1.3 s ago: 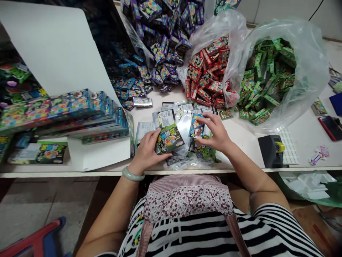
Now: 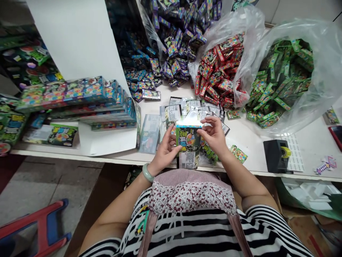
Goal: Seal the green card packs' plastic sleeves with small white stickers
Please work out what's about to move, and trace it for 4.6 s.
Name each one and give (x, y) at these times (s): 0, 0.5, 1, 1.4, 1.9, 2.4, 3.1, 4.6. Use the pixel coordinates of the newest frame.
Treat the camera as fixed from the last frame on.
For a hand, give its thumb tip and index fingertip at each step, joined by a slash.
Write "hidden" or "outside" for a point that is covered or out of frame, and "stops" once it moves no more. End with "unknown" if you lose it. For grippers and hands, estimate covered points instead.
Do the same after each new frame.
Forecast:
green card pack in plastic sleeve: (188, 143) (183, 147) (185, 150) (184, 153) (184, 146) (186, 148) (187, 132) (187, 132)
small blue box: (189, 128) (184, 131) (185, 134) (183, 138) hidden hidden hidden hidden
strip of small white stickers: hidden hidden hidden hidden hidden (227, 147) (238, 152) (232, 147)
left hand: (181, 145)/(171, 123) (174, 131)/(174, 131) (180, 132)/(177, 131) (177, 143)/(178, 139) (177, 131)/(178, 128) (199, 131)/(199, 127) (237, 155)/(244, 153) (226, 140)/(226, 139)
right hand: (197, 131)/(204, 119) (192, 132)/(194, 130) (187, 133)/(191, 131) (191, 140)/(193, 142) (197, 134)/(194, 129) (245, 152)/(248, 148) (244, 149)/(244, 147) (249, 151)/(251, 147)

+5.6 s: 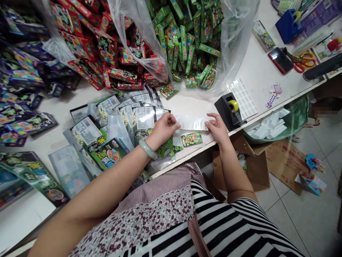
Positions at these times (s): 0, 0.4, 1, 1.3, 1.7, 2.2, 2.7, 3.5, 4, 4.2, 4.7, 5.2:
strip of small white stickers: (191, 123) (189, 122) (191, 116) (190, 113) (190, 115) (190, 115) (187, 116) stops
left hand: (180, 126)/(174, 123) (177, 124)/(178, 115) (177, 117)/(177, 117) (182, 114)/(179, 113) (181, 113)/(178, 113) (181, 115)/(178, 115) (181, 115)/(178, 115) (181, 116)/(179, 116) (181, 117)/(179, 117) (181, 118)/(179, 117) (181, 118)/(179, 117) (183, 116)/(179, 119)
right hand: (204, 123)/(207, 116) (201, 125)/(202, 119) (203, 116)/(205, 117) (202, 112)/(204, 112) (201, 113)/(203, 113) (201, 113)/(204, 115) (195, 115)/(198, 116) (192, 118)/(194, 118) (193, 117)/(195, 119) (192, 118)/(194, 118) (191, 118)/(191, 117) (193, 114)/(192, 114)

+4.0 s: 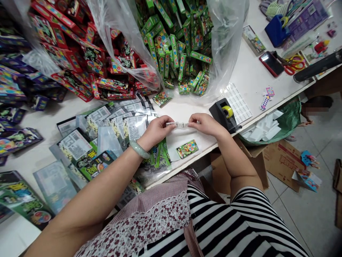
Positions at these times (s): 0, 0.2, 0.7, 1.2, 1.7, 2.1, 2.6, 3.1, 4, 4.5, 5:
green card pack in plastic sleeve: (102, 165) (102, 165) (102, 165) (102, 165) (102, 165) (102, 165) (102, 165) (102, 165) (102, 165) (102, 165) (117, 176)
strip of small white stickers: (181, 125) (181, 125) (179, 125) (180, 124) (177, 124) (177, 123) (182, 123) (173, 124) (184, 122) (190, 138) (190, 138)
left hand: (175, 126)/(174, 126) (175, 126)/(174, 125) (175, 127)/(174, 125) (177, 125)/(173, 127) (177, 125)/(174, 127) (175, 125)/(171, 125) (172, 123)/(169, 126) (176, 123)/(170, 129) (172, 122)/(169, 127) (145, 134)/(143, 118) (77, 164)/(77, 156)
right hand: (188, 125)/(190, 126) (187, 126)/(189, 125) (186, 126)/(186, 124) (187, 122)/(187, 122) (182, 124)/(183, 123) (183, 122)/(185, 122) (195, 123)/(194, 114) (173, 123)/(171, 122) (203, 120)/(205, 120) (202, 114)/(207, 116) (82, 195)/(99, 182)

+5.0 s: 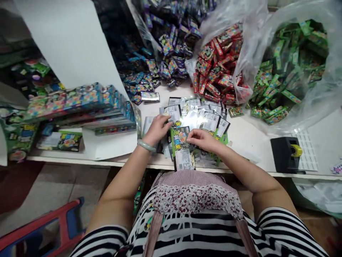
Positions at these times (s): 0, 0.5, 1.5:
green card pack in plastic sleeve: (182, 145) (180, 150) (179, 156)
left hand: (173, 124)/(173, 119) (177, 135)/(176, 130) (179, 142)/(176, 132)
right hand: (184, 141)/(190, 141) (179, 130)/(183, 131) (174, 136)/(179, 131)

